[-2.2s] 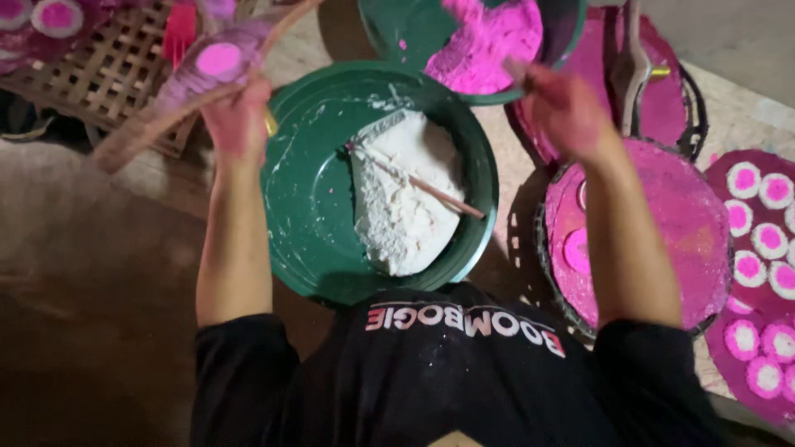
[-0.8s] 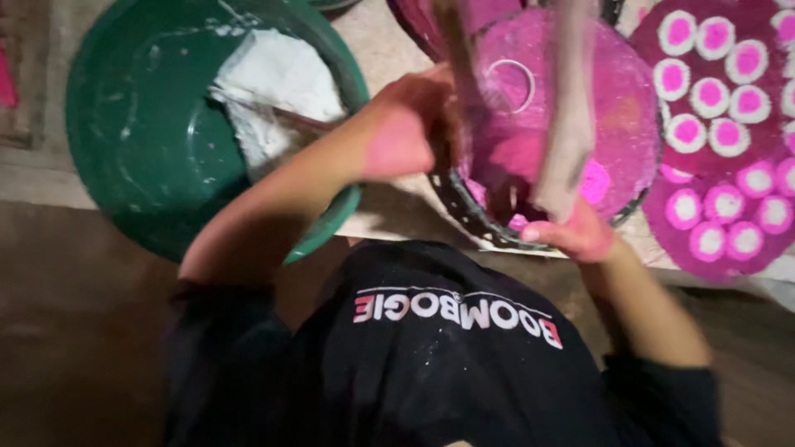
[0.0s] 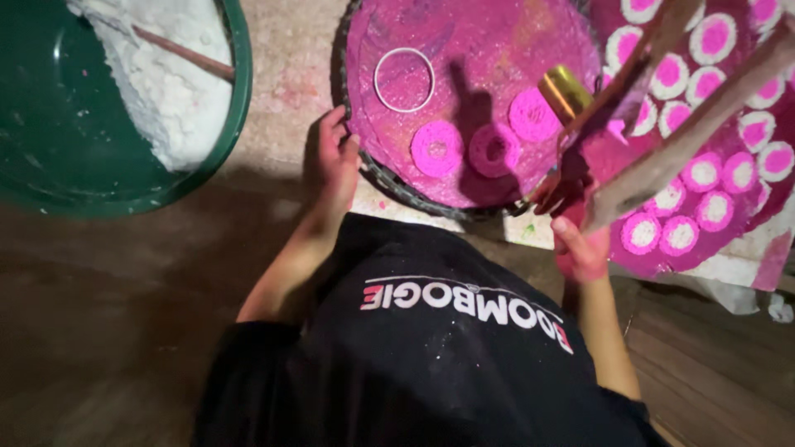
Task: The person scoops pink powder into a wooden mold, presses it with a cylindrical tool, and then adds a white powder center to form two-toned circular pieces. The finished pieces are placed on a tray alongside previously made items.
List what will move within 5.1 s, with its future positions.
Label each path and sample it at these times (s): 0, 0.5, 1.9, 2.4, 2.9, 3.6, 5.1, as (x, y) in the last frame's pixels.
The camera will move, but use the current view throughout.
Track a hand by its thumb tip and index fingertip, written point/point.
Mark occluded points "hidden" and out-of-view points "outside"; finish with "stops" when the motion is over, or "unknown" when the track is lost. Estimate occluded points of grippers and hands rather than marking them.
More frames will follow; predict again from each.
wooden press mold with brass cylinder: (600, 106) (557, 99) (372, 63) (364, 75) (407, 17) (569, 63) (358, 13)
wooden press handle with plunger: (677, 139) (647, 130) (423, 54) (408, 64) (463, 17) (638, 89) (411, 2)
thin white ring: (404, 79) (391, 87) (378, 99) (378, 99) (378, 99) (392, 52) (385, 35)
round basket tray with pink liner: (472, 87) (451, 98) stops
left hand: (352, 131)/(338, 102) (391, 133)/(396, 116) unknown
right hand: (554, 225)/(573, 173) (524, 218)/(541, 172) (449, 85)/(471, 115) (437, 94)/(450, 126) (492, 54)/(481, 59) (630, 147)/(561, 126) (436, 22)/(462, 47)

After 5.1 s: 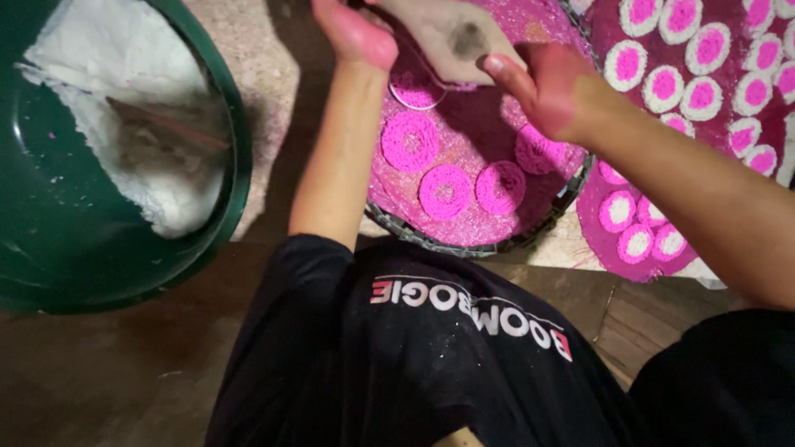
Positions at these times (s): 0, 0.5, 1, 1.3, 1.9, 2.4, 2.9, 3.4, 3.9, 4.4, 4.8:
wooden press mold with brass cylinder: (404, 52) (429, 56) (401, 5) (512, 22) (680, 193) (487, 177) outside outside outside outside outside
wooden press handle with plunger: (457, 40) (465, 45) (468, 23) (566, 50) (714, 208) (538, 217) outside outside outside outside outside
thin white ring: (417, 84) (417, 84) (417, 84) (463, 81) (565, 149) outside stops
right hand: (486, 62)/(505, 79) (498, 66)/(506, 84) (504, 53)/(524, 55) (591, 104)/(559, 74) (663, 269)/(625, 240) (556, 284)/(566, 233) outside/(439, 422) outside/(336, 398) outside outside outside

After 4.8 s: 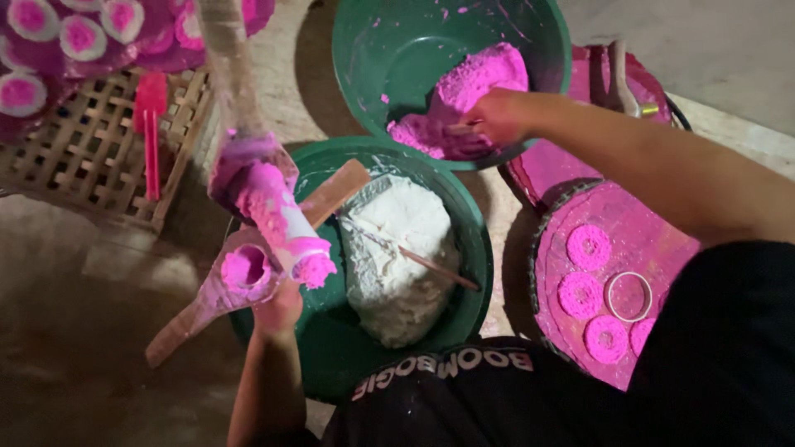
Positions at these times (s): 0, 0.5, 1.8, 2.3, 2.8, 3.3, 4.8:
wooden press mold with brass cylinder: (246, 269) (237, 266) (319, 206) (307, 197) (319, 182) (370, 209) (366, 222)
wooden press handle with plunger: (252, 174) (235, 168) (385, 124) (337, 126) (339, 96) (403, 127) (411, 164)
wooden spatula coated in pink dough: (460, 128) (450, 126) (425, 198) (433, 194) (421, 192) (448, 206) (522, 226)
left hand: (295, 262)/(293, 244) (287, 267)/(274, 244) (360, 204)/(348, 191) (361, 190)/(348, 178) (360, 167)/(340, 134) (377, 192)/(354, 148) (392, 217)/(375, 175)
right hand: (473, 133)/(456, 130) (467, 150)/(449, 128) (542, 208)/(508, 195) (518, 216)/(496, 192) (455, 226)/(438, 197) (481, 214)/(462, 195) (451, 239)/(429, 212)

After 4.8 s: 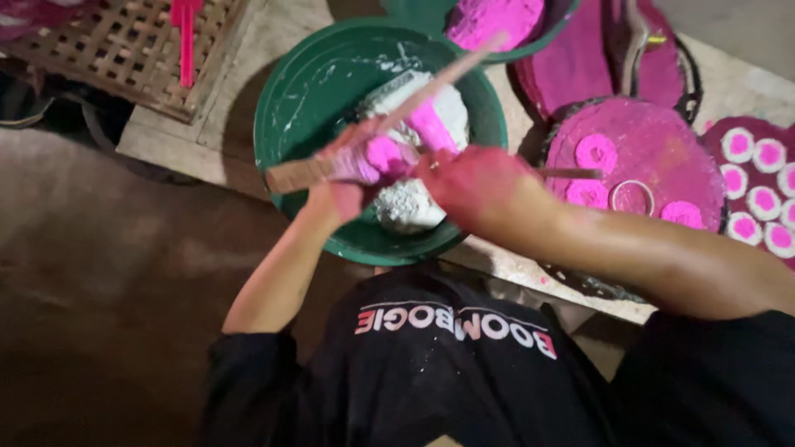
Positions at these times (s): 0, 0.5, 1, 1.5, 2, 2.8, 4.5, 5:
wooden press mold with brass cylinder: (366, 161) (331, 116) (304, 92) (426, 192) (478, 253) outside (664, 189) (704, 188)
wooden press handle with plunger: (420, 102) (353, 40) (322, 22) (529, 109) (588, 314) outside (732, 188) (762, 186)
thin white ring: (631, 200) (631, 200) (631, 200) (631, 200) (631, 200) (794, 206) hidden (682, 197)
wooden spatula coated in pink dough: (534, 171) (405, 177) (417, 158) (543, 10) hidden hidden hidden hidden
left hand: (395, 159)/(380, 111) (358, 109)/(339, 72) (342, 103)/(328, 70) (427, 221)/(453, 208) (513, 290)/(517, 260) (686, 218)/(706, 203) unknown
right hand: (456, 183)/(435, 152) (432, 191)/(414, 156) (455, 177)/(442, 153) (577, 110)/(550, 36) (578, 327)/(603, 309) outside (779, 219)/(736, 234) outside/(763, 251)

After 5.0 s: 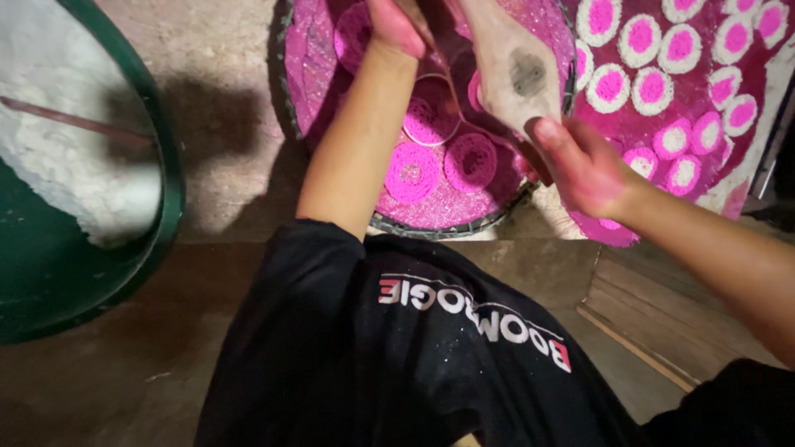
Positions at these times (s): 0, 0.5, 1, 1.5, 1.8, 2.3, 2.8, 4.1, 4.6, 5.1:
wooden press mold with brass cylinder: (453, 87) (441, 93) (623, 159) (671, 179) (669, 194) (604, 127) (593, 135) (389, 80) (403, 38) (434, 60)
wooden press handle with plunger: (515, 72) (504, 84) (697, 197) (718, 238) (730, 245) (685, 167) (667, 175) (438, 56) (454, 31) (495, 43)
thin white ring: (430, 110) (430, 110) (441, 118) (478, 44) (478, 44) (478, 44) (388, 91) (404, 97) stops
round basket tray with pink liner: (429, 99) (429, 99) (429, 99) (429, 99) (418, 82) (437, 98) (436, 105) stops
right hand: (545, 124)/(526, 158) (540, 141)/(517, 173) (653, 268)/(587, 214) (671, 291)/(614, 217) (673, 303)/(621, 220) (632, 247)/(568, 178) (613, 251)/(566, 175) (478, 95)/(477, 126) (484, 71)/(488, 69) (537, 78)/(524, 95)

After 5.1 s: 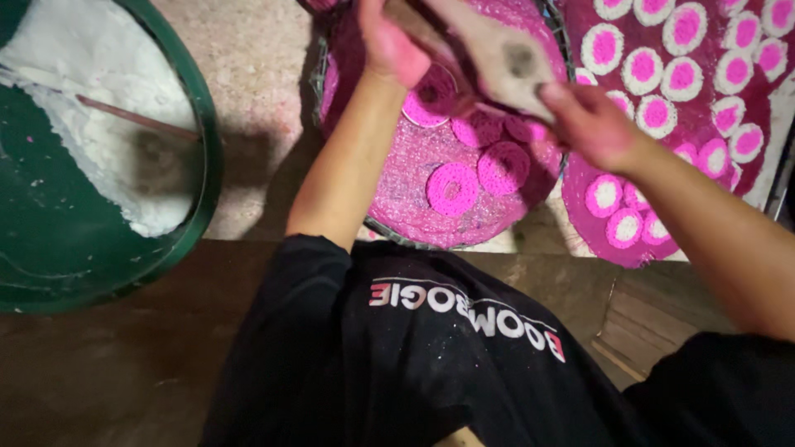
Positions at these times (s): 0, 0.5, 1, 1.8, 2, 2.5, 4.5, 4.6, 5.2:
wooden press mold with brass cylinder: (453, 75) (593, 111) (597, 139) (603, 146) (601, 145) (595, 143) (323, 95) (317, 97) (449, 84)
wooden press handle with plunger: (509, 60) (662, 118) (671, 139) (672, 150) (667, 152) (661, 149) (363, 81) (357, 84) (490, 62)
thin white ring: (427, 96) (438, 87) (451, 92) (449, 90) (447, 92) (438, 91) (327, 170) stops
left hand: outside (409, 153)/(438, 136) (404, 135)/(432, 117) (400, 131)/(427, 115) (403, 130)/(426, 113) (432, 125)/(427, 36) (200, 34)/(258, 55) (190, 36)/(249, 58) (365, 126)/(304, 51)
right hand: (548, 90)/(536, 107) (660, 189)/(582, 159) (651, 217)/(578, 196) (647, 225)/(580, 186) (647, 223)/(578, 184) (639, 223)/(574, 178) (405, 96)/(424, 106) (398, 100)/(418, 111) (544, 101)/(514, 128)

